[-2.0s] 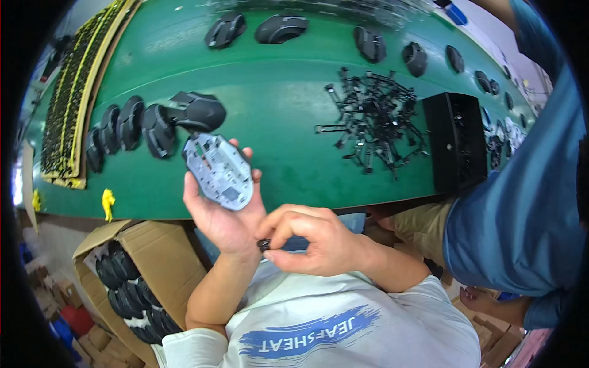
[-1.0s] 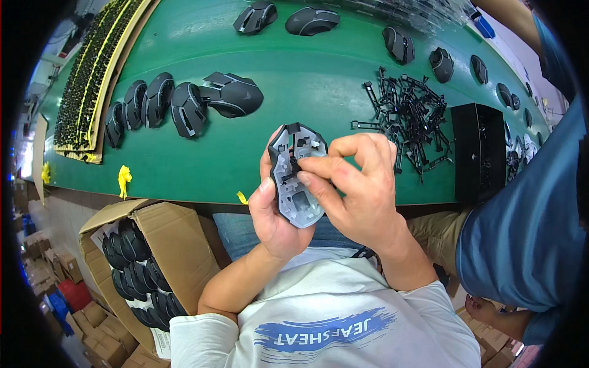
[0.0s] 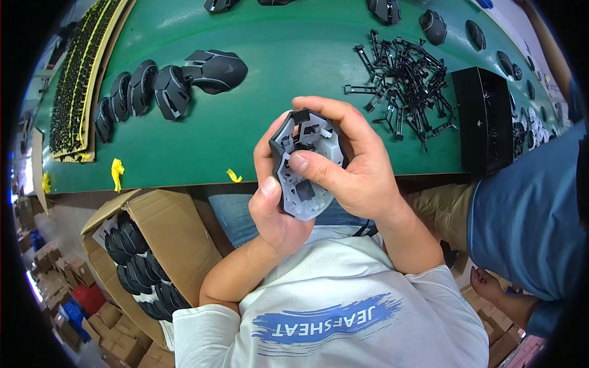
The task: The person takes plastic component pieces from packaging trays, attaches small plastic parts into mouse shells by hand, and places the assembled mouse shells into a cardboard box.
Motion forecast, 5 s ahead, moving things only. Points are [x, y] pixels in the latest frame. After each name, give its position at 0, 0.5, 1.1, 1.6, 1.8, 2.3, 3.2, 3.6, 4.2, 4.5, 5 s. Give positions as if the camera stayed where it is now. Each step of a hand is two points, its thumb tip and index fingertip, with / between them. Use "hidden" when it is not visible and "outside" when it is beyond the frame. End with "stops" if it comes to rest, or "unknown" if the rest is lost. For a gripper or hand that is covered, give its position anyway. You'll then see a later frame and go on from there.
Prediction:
black mouse shell: [306, 164] [319, 167] [180, 264] [167, 327] [170, 332] hidden hidden hidden hidden hidden hidden
black mouse shell: [220, 5] [220, 5] [220, 5] [220, 5] [220, 5] [220, 5] [243, 176] [286, 301] [244, 185] [248, 187] [256, 174]
black plastic strip: [361, 89] [361, 89] [361, 89] [361, 89] [361, 89] [361, 89] [361, 89] [342, 69] [276, 158] [267, 166] hidden
left hand: [259, 184]/[280, 119] [296, 201]/[294, 128] [185, 319]/[150, 244] [174, 326]/[150, 323] [177, 332]/[158, 326] [105, 117]/[98, 97] [199, 225]/[227, 145] [275, 317]/[298, 248] [199, 210]/[254, 125] [206, 228]/[246, 134] [234, 206]/[252, 115]
right hand: [294, 163]/[301, 100] [300, 175]/[296, 125] [195, 274]/[168, 214] [302, 196]/[276, 154] [391, 131]/[378, 97] [483, 104]/[485, 98] [372, 106]/[375, 94] [354, 76]/[354, 72] [303, 172]/[295, 151] [286, 186]/[284, 167] [279, 185]/[292, 138]

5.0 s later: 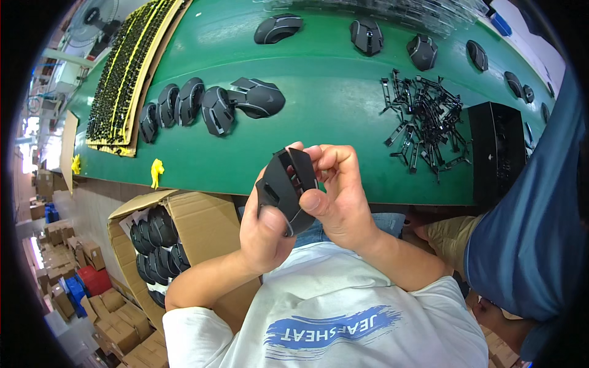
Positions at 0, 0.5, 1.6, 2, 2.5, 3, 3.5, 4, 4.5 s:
black mouse shell: [288, 190] [307, 152] [326, 138] [322, 144] [323, 136] [316, 153] [330, 177] [345, 193] [352, 193]
small black plastic button: hidden hidden hidden [507, 132] [359, 186] [348, 185] [329, 169] hidden hidden
left hand: [269, 210]/[288, 143] [318, 163]/[312, 109] [275, 111]/[341, 102] [276, 120]/[337, 108] [279, 125]/[319, 106] [268, 145]/[312, 114] [305, 201]/[333, 137] [310, 196]/[345, 156] [323, 182]/[351, 159]
right hand: [305, 200]/[319, 165] [329, 179]/[333, 140] [492, 125]/[498, 124] [505, 140]/[507, 133] [357, 196]/[357, 173] [345, 195]/[349, 179] [334, 180]/[343, 167] [334, 189]/[348, 143] [342, 187]/[345, 149]

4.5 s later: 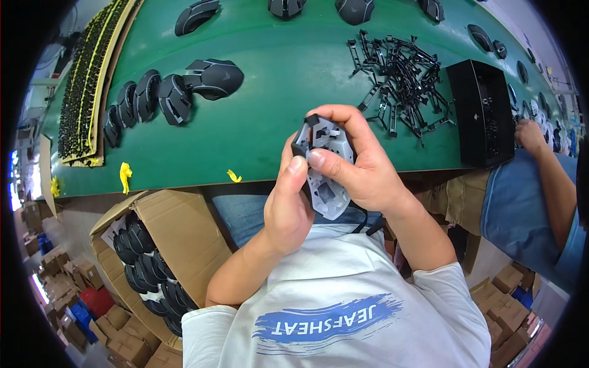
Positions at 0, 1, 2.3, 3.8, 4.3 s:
black mouse shell: [325, 166] [142, 281] hidden hidden hidden
black mouse shell: [197, 17] [197, 17] [171, 34] [325, 132] [309, 128]
black plastic strip: hidden hidden [361, 110] [337, 106] [310, 110]
left hand: [287, 156]/[318, 128] [155, 296]/[122, 265] [187, 24]/[175, 22] [317, 127]/[325, 122] [280, 111]/[293, 111]
right hand: [310, 159]/[310, 116] [277, 128]/[245, 109] [365, 126]/[373, 110] [359, 127]/[358, 106] [337, 151]/[330, 126]

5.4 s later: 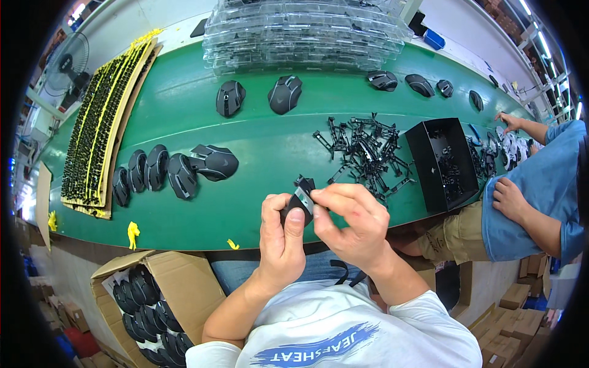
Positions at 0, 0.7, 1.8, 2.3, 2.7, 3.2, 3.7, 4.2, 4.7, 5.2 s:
black mouse shell: [300, 204] [323, 187] [472, 154] [472, 149] [472, 149] [472, 149] [472, 149] [472, 149] hidden hidden
black mouse shell: [230, 98] [230, 98] [230, 98] [205, 110] [185, 119] [184, 113] [239, 149] [340, 170] [293, 173] [255, 169]
black plastic strip: [305, 195] [326, 181] hidden hidden hidden hidden hidden hidden hidden hidden
black plastic strip: hidden hidden hidden hidden hidden hidden [382, 151] [380, 131] [321, 168] [273, 198]
left hand: [295, 211]/[294, 201] [337, 199]/[331, 182] [270, 95]/[270, 88] [217, 101]/[198, 87] [194, 106]/[183, 92] [193, 103]/[182, 94] [200, 125]/[222, 120] [307, 175]/[327, 155] [272, 172]/[291, 153] [234, 171]/[256, 148]
right hand: [316, 208]/[318, 194] [337, 194]/[338, 187] [491, 157]/[487, 154] [481, 153]/[487, 148] [346, 205]/[351, 193] [364, 184]/[367, 179] [370, 150]/[372, 139] [371, 132]/[379, 117] [319, 143]/[320, 137] [286, 208]/[281, 196]

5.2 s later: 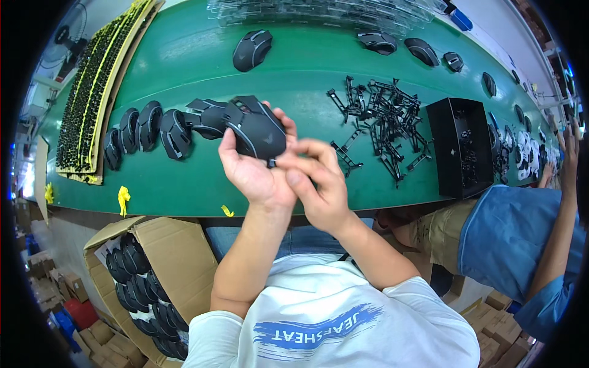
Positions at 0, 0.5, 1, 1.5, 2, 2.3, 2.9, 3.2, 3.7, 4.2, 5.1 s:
black mouse shell: [255, 128] [200, 139] [276, 226] [280, 228] [267, 203] [237, 193] [289, 185] [304, 181] [345, 161] [325, 202] [306, 203]
small black plastic button: hidden hidden hidden hidden hidden hidden hidden [466, 136] [344, 215] [332, 208] [308, 196]
black plastic strip: [273, 163] [303, 151] [294, 200] [285, 203] [327, 137] [308, 136] [319, 142] stops
left hand: [230, 130]/[257, 103] [177, 154]/[196, 110] [269, 253]/[265, 164] [276, 259]/[268, 173] [229, 210]/[268, 158] [198, 198]/[225, 154] [237, 182]/[272, 143] [259, 179]/[284, 141] [311, 147]/[346, 133] [287, 175]/[308, 154] [268, 181]/[305, 166]
right hand: [288, 174]/[283, 160] [313, 160]/[297, 148] [310, 212]/[316, 200] [294, 225]/[307, 217] [330, 142]/[333, 139] [323, 147]/[326, 141] [451, 146]/[452, 143] [471, 141]/[470, 135] [351, 219]/[351, 204] [328, 219]/[333, 192] [322, 209]/[319, 196]

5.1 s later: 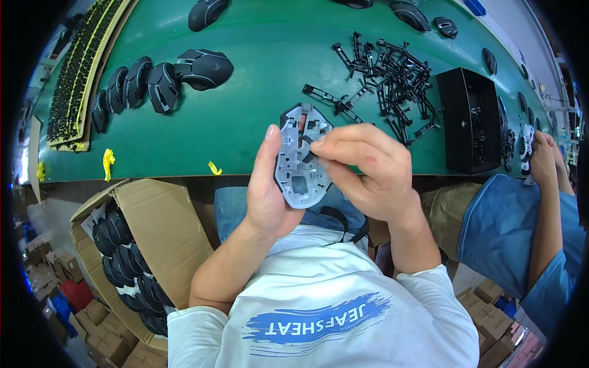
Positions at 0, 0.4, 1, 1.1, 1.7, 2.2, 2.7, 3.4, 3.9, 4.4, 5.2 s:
black mouse shell: [305, 156] [312, 166] [316, 169] [324, 171] [319, 186] [187, 255] [175, 321] [167, 328] hidden hidden hidden
black mouse shell: [208, 13] [208, 13] [208, 13] [208, 13] [208, 13] [208, 13] [208, 13] [208, 13] [186, 15] outside [289, 136]
black plastic strip: hidden hidden hidden hidden hidden hidden hidden hidden [326, 204] [316, 170] [300, 100]
left hand: [262, 131]/[306, 116] [285, 133]/[319, 130] [298, 143]/[325, 127] [304, 154]/[329, 131] [294, 176]/[329, 142] [182, 306]/[153, 242] [183, 321]/[165, 312] [124, 268]/[102, 248] [190, 20]/[176, 16] outside [257, 139]/[297, 105]
right hand: [323, 166]/[322, 148] [322, 160]/[318, 151] [320, 159]/[324, 144] [320, 160]/[331, 127] [307, 181]/[299, 131] [278, 208]/[249, 175] [292, 173]/[282, 152] [300, 205]/[291, 197] [326, 211]/[320, 202] [327, 180]/[318, 160] [312, 136]/[322, 103]

